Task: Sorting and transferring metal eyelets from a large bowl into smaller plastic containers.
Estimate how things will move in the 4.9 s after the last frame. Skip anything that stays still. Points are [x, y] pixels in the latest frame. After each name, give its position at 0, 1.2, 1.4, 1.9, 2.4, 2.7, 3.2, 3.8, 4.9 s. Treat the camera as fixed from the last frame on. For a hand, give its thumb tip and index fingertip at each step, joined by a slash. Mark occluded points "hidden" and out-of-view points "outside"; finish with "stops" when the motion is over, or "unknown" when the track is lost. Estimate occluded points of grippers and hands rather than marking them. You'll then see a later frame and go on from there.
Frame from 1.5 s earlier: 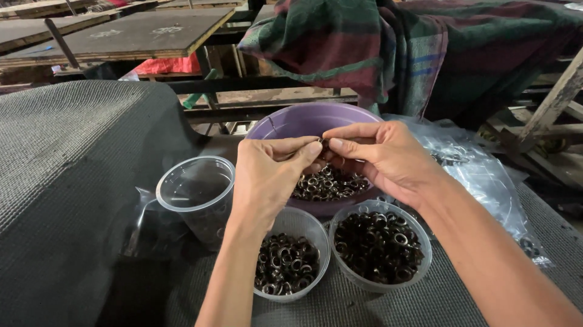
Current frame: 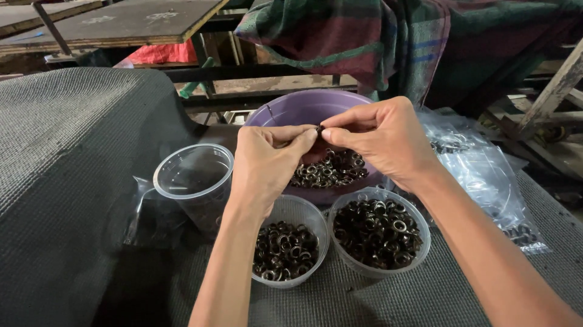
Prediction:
small clump of metal eyelets: [320, 131] [322, 130] [321, 129] [323, 132] [333, 126] [332, 127] [320, 128] hidden hidden
left hand: [314, 133]/[317, 125] [319, 140]/[318, 128] [323, 141]/[321, 128] [314, 134]/[320, 127] [311, 126]/[314, 120] [318, 138]/[319, 126] [318, 132]/[320, 122] [204, 156]/[200, 152] [290, 148]/[307, 142]
right hand: [324, 137]/[321, 123] [325, 130]/[323, 124] [325, 128]/[322, 124] [331, 134]/[327, 125] [338, 128]/[333, 125] [337, 127]/[334, 125] [334, 133]/[335, 122] [329, 157]/[326, 149] [306, 179]/[298, 168]

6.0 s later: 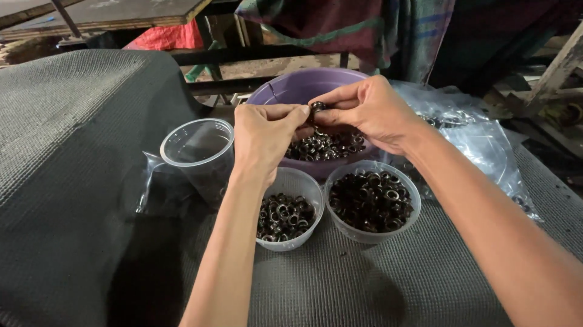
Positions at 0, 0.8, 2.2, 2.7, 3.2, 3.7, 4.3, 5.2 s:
left hand: [307, 108]/[310, 105] [311, 116]/[305, 103] [233, 107]/[230, 88] [199, 132]/[194, 118] [315, 108]/[303, 98] [315, 108]/[311, 98] [312, 112]/[314, 107] [302, 106]/[303, 102]
right hand: [310, 120]/[311, 102] [323, 114]/[318, 98] [322, 111]/[321, 98] [321, 112]/[317, 101] [320, 108]/[322, 95] [324, 107]/[323, 99] [327, 110]/[324, 103] [332, 114]/[326, 104]

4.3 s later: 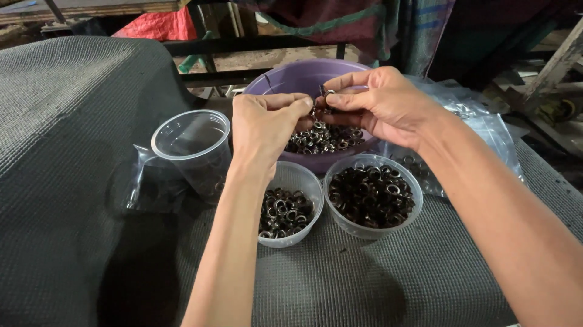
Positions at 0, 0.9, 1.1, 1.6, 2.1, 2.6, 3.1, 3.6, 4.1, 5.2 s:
tangled bunch of metal eyelets: [321, 103] [310, 104] [309, 104] [327, 105] [328, 106] [320, 101] [321, 100] [321, 104] hidden hidden
left hand: [312, 102]/[313, 97] [302, 95]/[302, 91] [302, 100]/[300, 93] [324, 111]/[323, 96] [317, 112]/[323, 99] [326, 110]/[325, 90] [328, 105]/[321, 90] [327, 109]/[320, 93] [313, 88]/[317, 76] [274, 93]/[263, 84]
right hand: [327, 100]/[324, 94] [333, 105]/[326, 94] [339, 109]/[324, 95] [335, 106]/[325, 92] [333, 101]/[327, 88] [325, 99]/[328, 89] [325, 98]/[327, 91] [323, 102]/[327, 94] [315, 108]/[320, 98] [343, 150]/[340, 147]

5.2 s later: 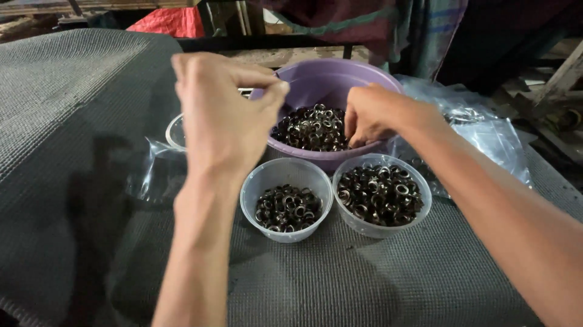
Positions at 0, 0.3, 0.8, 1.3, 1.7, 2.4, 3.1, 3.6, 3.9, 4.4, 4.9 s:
small clump of metal eyelets: hidden [346, 128] [338, 99] [337, 98] hidden hidden hidden hidden hidden hidden hidden
left hand: [291, 89]/[281, 80] [311, 101]/[318, 111] [336, 108]/[337, 104] [333, 96]/[336, 99] [293, 89]/[293, 86] [220, 121]/[221, 130] [336, 85]/[333, 87] [222, 133]/[209, 131] [227, 101]/[220, 103] [336, 105]/[334, 99] [338, 112]/[337, 97]
right hand: [353, 148]/[350, 146] [340, 130]/[336, 124] [341, 103]/[337, 95] [341, 100]/[338, 94] [337, 90]/[334, 88] [352, 149]/[347, 150] [335, 89]/[330, 90] [342, 153]/[340, 153] [347, 146]/[344, 145] [343, 113]/[342, 112] [345, 110]/[340, 106]

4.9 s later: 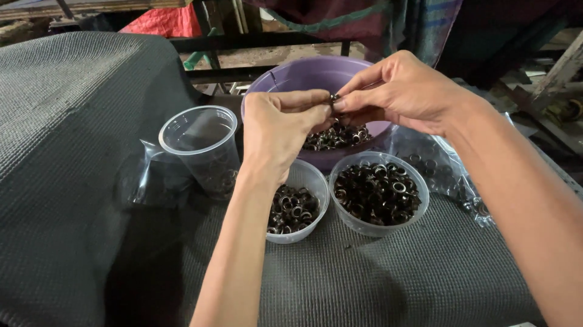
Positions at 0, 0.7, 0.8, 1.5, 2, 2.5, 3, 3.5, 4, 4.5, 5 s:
small clump of metal eyelets: hidden hidden hidden hidden hidden [331, 97] [339, 94] [341, 90] [334, 93] [329, 96] hidden
left hand: [331, 111]/[330, 95] [314, 109]/[312, 100] [317, 106]/[313, 96] [294, 130]/[302, 118] [299, 122]/[307, 112] [334, 112]/[326, 94] [326, 104]/[323, 99] [296, 92]/[289, 77] [221, 128]/[211, 127] [339, 109]/[330, 86] [314, 116]/[317, 110]
right hand: [338, 109]/[333, 105] [346, 107]/[339, 99] [345, 106]/[339, 98] [325, 140]/[323, 136] [326, 130]/[322, 129] [338, 102]/[332, 97] [341, 97]/[340, 92] [346, 95]/[336, 83] [339, 97]/[335, 86] [335, 98]/[335, 89] [340, 125]/[335, 119]

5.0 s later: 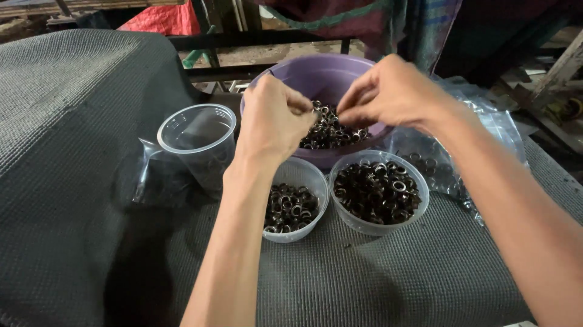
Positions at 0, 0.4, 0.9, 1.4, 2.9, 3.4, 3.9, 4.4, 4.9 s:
tall clear plastic cup: [202, 149] [202, 149] [202, 149] [202, 149] [202, 149] [202, 149] [202, 149] [198, 144] [166, 142]
left hand: [314, 114]/[317, 108] [298, 140]/[308, 127] [297, 143]/[301, 124] [303, 137]/[308, 119] [266, 106]/[283, 103] [270, 113]/[288, 120] [306, 113]/[277, 82] [233, 154]/[187, 141] [206, 158]/[146, 139]
right hand: [340, 123]/[336, 117] [333, 151]/[329, 142] [331, 148]/[337, 139] [332, 138]/[325, 137] [301, 147]/[301, 136] [314, 128]/[314, 117] [320, 114]/[325, 107] [321, 126]/[323, 114] [320, 127]/[324, 112]

